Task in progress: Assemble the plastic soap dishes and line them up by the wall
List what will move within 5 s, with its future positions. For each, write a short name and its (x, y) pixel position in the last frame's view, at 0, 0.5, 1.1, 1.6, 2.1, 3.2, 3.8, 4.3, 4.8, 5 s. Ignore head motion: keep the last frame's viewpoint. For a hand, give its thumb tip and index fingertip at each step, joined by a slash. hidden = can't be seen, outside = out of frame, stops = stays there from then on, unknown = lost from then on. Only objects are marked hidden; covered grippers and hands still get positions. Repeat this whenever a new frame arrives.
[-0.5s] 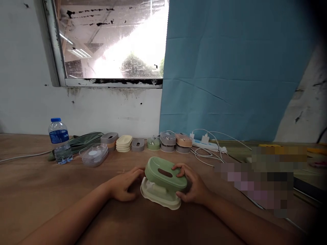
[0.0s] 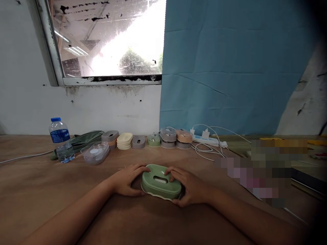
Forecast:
clear lid with round sticker: (96, 150) (96, 150) (98, 150) (118, 134) (156, 179) (163, 175) (162, 175) (161, 175) stops
left hand: (143, 196)/(151, 172) (129, 159)/(133, 152) (101, 150)/(104, 145) (112, 140)/(106, 138) (144, 163)/(140, 163) (147, 192)/(151, 167) (146, 192)/(151, 168) (145, 191)/(151, 169) (144, 192)/(150, 168) (143, 193)/(149, 169)
right hand: (176, 204)/(172, 185) (176, 202)/(169, 185) (177, 201)/(168, 184) (177, 200)/(170, 184) (174, 191)/(164, 173) (180, 200)/(171, 173) (179, 201)/(168, 173) (177, 200)/(170, 176) (176, 200)/(168, 173) (176, 201)/(167, 174)

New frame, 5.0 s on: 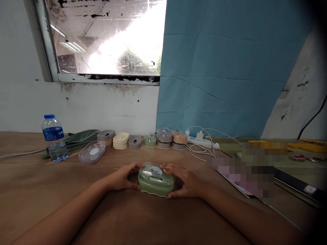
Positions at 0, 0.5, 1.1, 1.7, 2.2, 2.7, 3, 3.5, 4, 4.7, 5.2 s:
green slotted soap dish body: (156, 182) (156, 183) (156, 185) (155, 184) (155, 183) (148, 175) (140, 144) (147, 137) (151, 136) stops
clear lid with round sticker: (156, 173) (156, 174) (156, 175) (155, 176) (155, 175) (148, 168) (142, 140) (147, 133) (151, 132) stops
grey slotted soap dish body: (135, 142) (135, 142) (135, 142) (135, 142) (135, 142) (135, 142) (135, 142) (135, 142) (137, 142) (165, 162) (164, 153)
left hand: (139, 192)/(146, 168) (139, 192)/(146, 168) (138, 193)/(144, 170) (138, 193)/(143, 171) (140, 190)/(145, 169) (129, 167)/(135, 162) (122, 158)/(124, 156) (122, 160)/(124, 157) (121, 158)/(123, 157) (121, 145)/(124, 138) (126, 145)/(128, 145)
right hand: (171, 200)/(163, 173) (171, 200)/(163, 174) (172, 189)/(165, 174) (146, 142)/(146, 139) (149, 144)/(145, 141) (158, 191)/(151, 167) (145, 155)/(142, 142) (144, 140)/(147, 132) (132, 150)/(133, 146) (173, 179)/(168, 175) (178, 172)/(172, 170)

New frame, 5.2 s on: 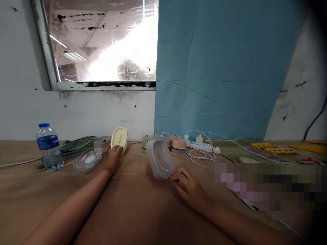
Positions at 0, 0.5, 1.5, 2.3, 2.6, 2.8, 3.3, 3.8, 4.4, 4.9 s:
grey slotted soap dish body: (160, 160) (162, 179) (167, 178) (168, 168) (161, 184) (157, 189) (158, 190) (157, 190) (156, 189) (155, 187)
cream scalloped soap dish tray: (119, 139) (136, 162) (143, 173) (154, 192) (155, 197) (154, 201) (157, 203) (158, 203) stops
left hand: (122, 151)/(125, 152) (132, 175)/(135, 177) (131, 187)/(133, 182) (139, 202)/(143, 196) (141, 201)/(138, 174) (142, 203)/(141, 173) (143, 205)/(143, 177) (144, 207)/(148, 178) (144, 200)/(149, 183) (143, 196)/(148, 181)
right hand: (175, 181)/(169, 179) (176, 184)/(177, 187) (184, 174)/(178, 166) (182, 167)/(183, 170) (174, 171)/(180, 179) (172, 177)/(179, 183) (172, 175)/(179, 184) (172, 178)/(172, 177) (179, 206)/(166, 178) (174, 206)/(163, 177)

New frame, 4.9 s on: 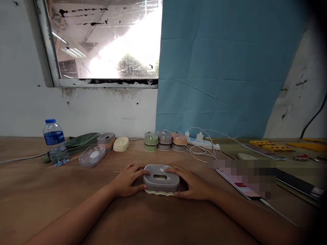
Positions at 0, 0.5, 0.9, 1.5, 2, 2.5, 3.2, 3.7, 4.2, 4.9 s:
grey slotted soap dish body: (161, 178) (161, 179) (161, 180) (160, 180) (160, 181) (160, 185) (159, 190) (157, 187) (159, 186) (160, 187)
clear lid with round sticker: (92, 155) (92, 155) (92, 155) (92, 155) (92, 154) (117, 143) (159, 182) (157, 179) (158, 177) (160, 178)
left hand: (146, 188)/(151, 175) (146, 187)/(150, 174) (146, 188)/(150, 175) (124, 160)/(127, 154) (96, 154)/(101, 150) (112, 143)/(109, 144) (144, 166)/(140, 164) (142, 174)/(142, 165) (148, 201)/(147, 167) (147, 203)/(150, 176)
right hand: (176, 198)/(166, 171) (176, 196)/(166, 170) (176, 197)/(167, 172) (176, 194)/(166, 172) (176, 194)/(166, 173) (177, 199)/(165, 175) (174, 199)/(169, 170) (173, 198)/(167, 170) (172, 199)/(162, 172) (175, 204)/(162, 173)

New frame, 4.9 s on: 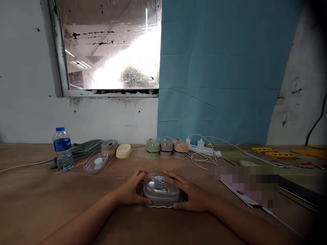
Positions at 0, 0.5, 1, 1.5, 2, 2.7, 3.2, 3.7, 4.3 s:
grey slotted soap dish body: (161, 193) (162, 194) (163, 194) (163, 193) (162, 192) (162, 192) (162, 192) (162, 191) (139, 170)
clear lid with round sticker: (161, 184) (162, 184) (162, 184) (162, 183) (162, 183) (161, 183) (162, 182) (161, 182) (140, 163)
left hand: (150, 208)/(152, 182) (146, 208)/(150, 183) (147, 208)/(153, 180) (148, 206)/(153, 179) (148, 205)/(154, 179) (148, 205)/(152, 180) (148, 205)/(152, 181) (147, 204)/(152, 181) (128, 168)/(125, 166)
right hand: (177, 211)/(164, 179) (177, 212)/(164, 184) (178, 212)/(165, 181) (178, 211)/(165, 178) (178, 208)/(165, 181) (177, 208)/(164, 180) (177, 208)/(164, 181) (178, 207)/(164, 181) (146, 178)/(140, 166)

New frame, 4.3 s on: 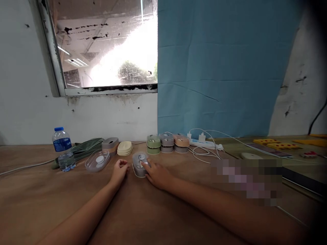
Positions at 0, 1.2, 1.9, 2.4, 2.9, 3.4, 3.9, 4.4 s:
grey slotted soap dish body: (141, 166) (140, 147) stops
clear lid with round sticker: (141, 159) (140, 143) stops
cream scalloped soap dish tray: (125, 147) (122, 147) (156, 182) (155, 183) (156, 186) (156, 190) (155, 200) (154, 199)
grey slotted soap dish body: (110, 143) (110, 143) (110, 143) (112, 142) (112, 135) (152, 161) (155, 186) (154, 188)
left hand: (129, 165)/(126, 163) (121, 162)/(121, 162) (126, 167)/(127, 164) (120, 147)/(119, 142) (118, 137)/(116, 136) (140, 176)/(143, 168) (141, 200)/(147, 191) (117, 161)/(121, 159)
right hand: (148, 174)/(142, 163) (128, 153)/(128, 149) (175, 182)/(167, 183) (174, 183)/(165, 184) (174, 184)/(166, 187) (177, 175)/(179, 177) (178, 198)/(166, 184) (178, 199)/(165, 194)

